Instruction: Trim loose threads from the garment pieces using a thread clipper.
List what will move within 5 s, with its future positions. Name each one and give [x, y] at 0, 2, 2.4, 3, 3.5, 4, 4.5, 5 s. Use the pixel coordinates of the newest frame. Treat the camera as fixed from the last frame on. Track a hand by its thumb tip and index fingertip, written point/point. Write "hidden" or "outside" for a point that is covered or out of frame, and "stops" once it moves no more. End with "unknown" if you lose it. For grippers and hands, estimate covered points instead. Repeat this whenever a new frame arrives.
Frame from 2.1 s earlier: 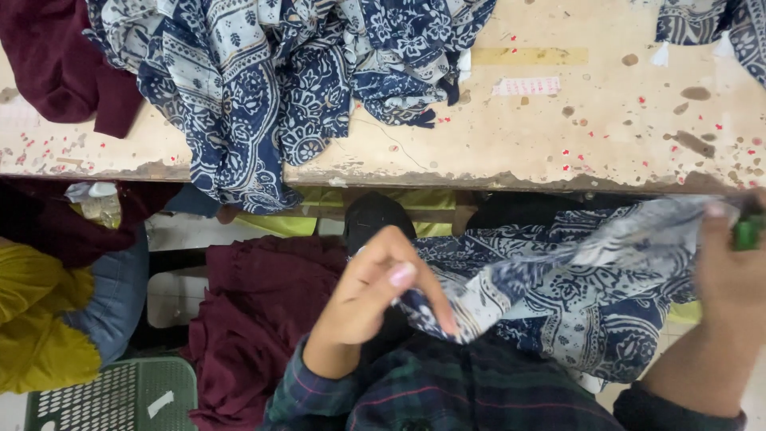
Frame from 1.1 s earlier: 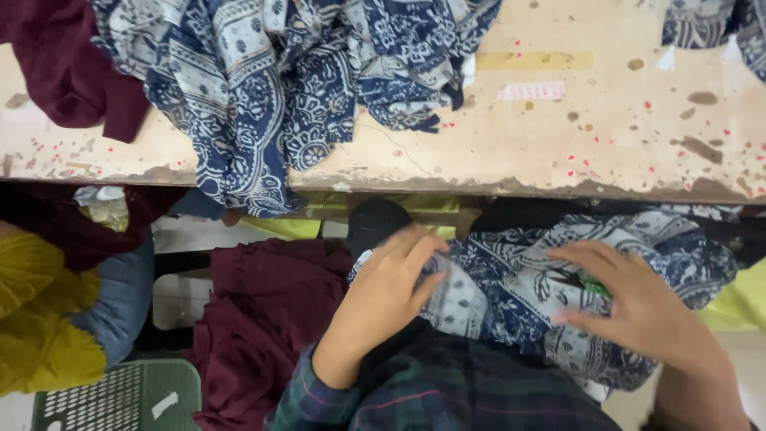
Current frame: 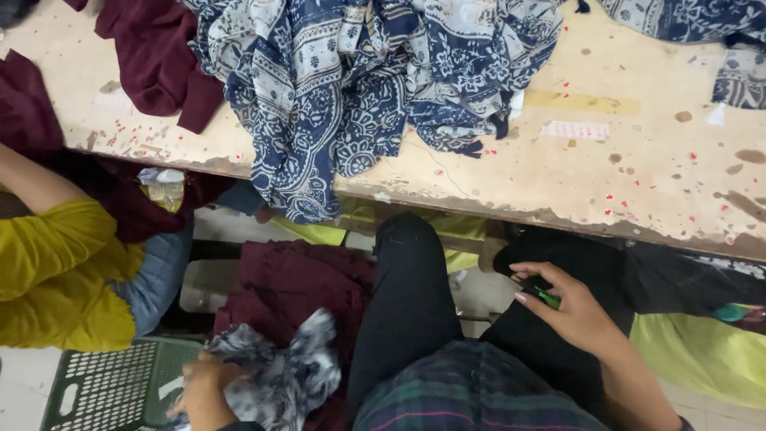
navy and white patterned garment: [273, 377] [269, 356] stops
navy and white patterned garment: [293, 108] [557, 323] [516, 303] [483, 297] [478, 302] [492, 298] [480, 289] [481, 287]
green and black thread clipper: [536, 291] hidden [679, 281] [580, 316] [570, 299] [623, 290] [593, 320] [589, 314]
left hand: [259, 369]/[196, 354] [385, 265]/[407, 274] [494, 295]/[492, 287] [519, 283]/[534, 278] [510, 271]/[484, 293] [511, 290]/[489, 302] [513, 279]/[481, 289] [522, 289]/[485, 299]
right hand: [519, 297]/[510, 268] outside [636, 280]/[623, 258] [534, 332]/[531, 293] [535, 299]/[529, 294] [591, 285]/[581, 292] [573, 313]/[582, 298] [572, 308]/[580, 301]

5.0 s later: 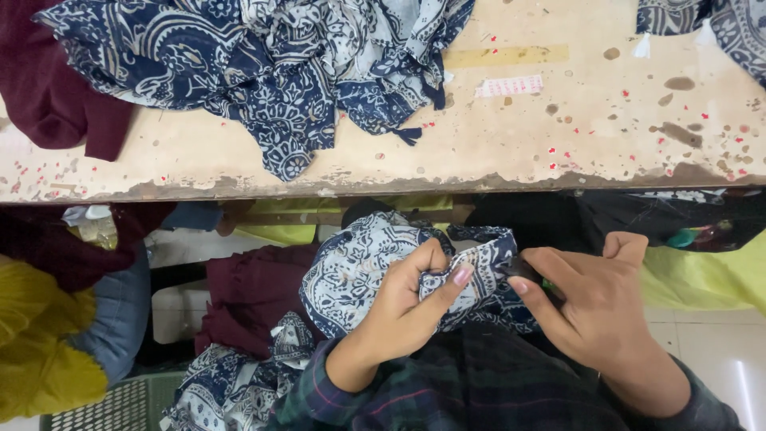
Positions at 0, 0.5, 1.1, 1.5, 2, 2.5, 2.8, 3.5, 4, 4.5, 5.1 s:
navy and white patterned garment: [413, 281] [418, 282] [416, 274] [411, 271] [409, 272] [438, 289] [468, 278] [473, 272] [454, 277] [420, 275] [418, 275]
green and black thread clipper: [535, 278] [548, 268] [566, 289] [519, 310] [514, 308] [621, 286] [727, 214] [725, 201] [674, 197] [588, 224] [524, 268]
left hand: [462, 269]/[429, 286] [461, 269]/[434, 287] [453, 325]/[456, 334] [455, 335]/[464, 331] [458, 336]/[465, 332] [456, 276]/[445, 260] [434, 258]/[440, 257] [462, 256]/[474, 240] [457, 263]/[477, 270] [459, 253]/[436, 291] [466, 257]/[438, 298]
right hand: [518, 276]/[527, 265] [513, 282]/[496, 253] [535, 314]/[513, 262] [528, 308]/[524, 298] [524, 305]/[522, 297] [584, 292]/[573, 279] [692, 223]/[679, 256] [694, 205]/[676, 244] [644, 199]/[633, 221] [580, 238]/[565, 200] [530, 269]/[519, 264]

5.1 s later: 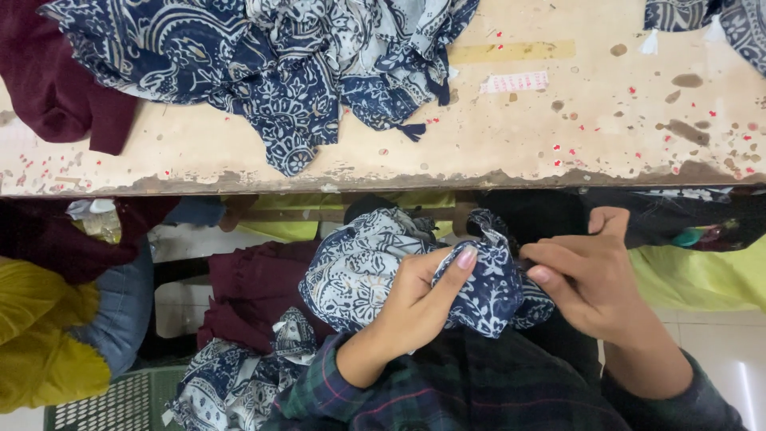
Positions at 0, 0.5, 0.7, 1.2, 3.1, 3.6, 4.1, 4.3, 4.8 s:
navy and white patterned garment: [421, 271] [424, 261] [425, 262] [423, 260] [525, 252] [621, 250] [598, 243] [589, 243] [605, 243]
green and black thread clipper: [528, 265] [593, 318] [596, 322] [583, 289] hidden hidden hidden hidden hidden
left hand: [470, 253]/[441, 293] [474, 289]/[470, 292] [464, 301]/[459, 323] [463, 297]/[453, 321] [342, 247]/[364, 199] [546, 274]/[561, 202] [497, 202]/[501, 204] [573, 204]/[612, 174] [484, 245]/[500, 230]
right hand: [534, 266]/[522, 260] [542, 264]/[549, 272] [542, 319]/[543, 297] [522, 326]/[520, 259] unknown

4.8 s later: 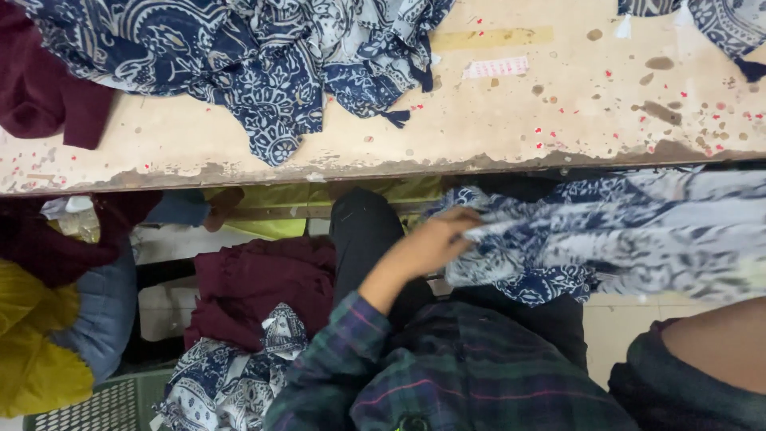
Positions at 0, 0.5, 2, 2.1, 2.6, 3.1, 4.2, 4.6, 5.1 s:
navy and white patterned garment: [586, 239] [550, 244] [498, 271] [501, 274] [501, 270] [500, 271] [505, 266] [497, 268] [497, 270]
green and black thread clipper: hidden hidden [555, 260] [554, 262] [550, 258] [554, 254] [571, 290] [548, 299] [576, 314]
left hand: [470, 244]/[485, 229] [442, 223]/[440, 243] [478, 278]/[482, 259] [481, 267]/[488, 259] [471, 245]/[484, 237] [490, 250]/[465, 255] [495, 288]/[463, 287] [464, 306]/[437, 335] [464, 308]/[440, 332]

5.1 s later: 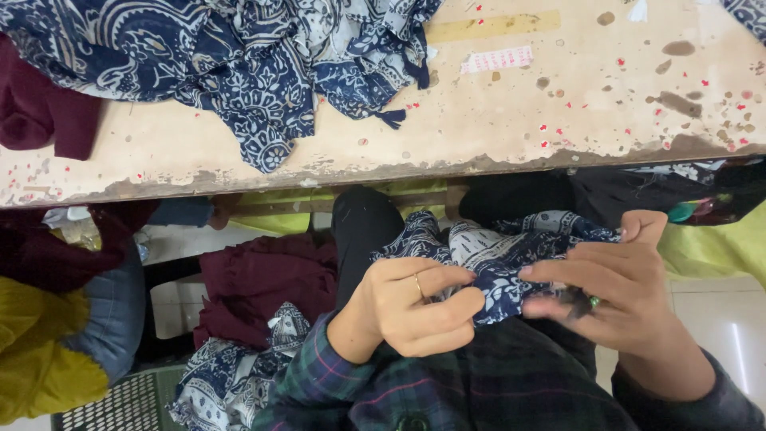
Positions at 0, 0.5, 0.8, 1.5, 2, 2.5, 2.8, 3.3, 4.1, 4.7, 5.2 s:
navy and white patterned garment: [497, 261] [487, 260] [493, 260] [500, 256] [536, 257] [550, 256] [537, 245] [522, 255] [513, 255] [500, 256] [497, 260]
green and black thread clipper: [582, 304] [558, 258] [541, 286] [604, 270] [685, 238] [745, 226] [685, 179] [620, 238] [548, 245] [592, 308] [554, 286]
left hand: [463, 303]/[438, 327] [461, 298]/[439, 325] [465, 298]/[444, 324] [449, 234]/[433, 242] [504, 236]/[505, 231] [503, 223]/[516, 219] [462, 234]/[452, 253] [462, 238]/[453, 262] [467, 244]/[456, 268] [484, 325]/[467, 328] [486, 330]/[482, 322]
right hand: [528, 311]/[530, 274] [561, 276]/[539, 242] [531, 290]/[523, 271] [564, 265]/[567, 255] [637, 240]/[615, 249] [698, 228]/[700, 263] [644, 177]/[652, 172] [573, 247]/[561, 215] [553, 246]/[546, 248] [530, 313]/[524, 295] [544, 291]/[532, 266]

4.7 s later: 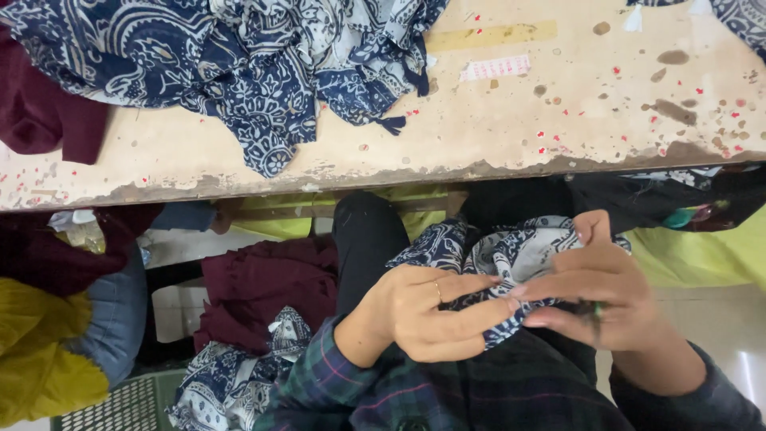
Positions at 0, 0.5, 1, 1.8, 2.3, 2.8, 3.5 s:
navy and white patterned garment: [503, 261] [500, 264] [501, 265] [534, 258] [519, 253] [550, 243] [488, 229]
green and black thread clipper: [594, 314] [557, 292] [539, 290] [506, 234] [586, 264] [594, 243] [609, 205]
left hand: [486, 330]/[469, 332] [488, 335]/[484, 326] [489, 334]/[472, 334] [459, 232]/[470, 250] [461, 279]/[456, 245] [409, 242]/[426, 231] [384, 259]/[407, 246]
right hand: [532, 318]/[526, 300] [546, 296]/[534, 272] [546, 293]/[540, 279] [483, 258]/[487, 237] [551, 273]/[549, 262] [712, 204]/[723, 203] [571, 184]/[577, 195]

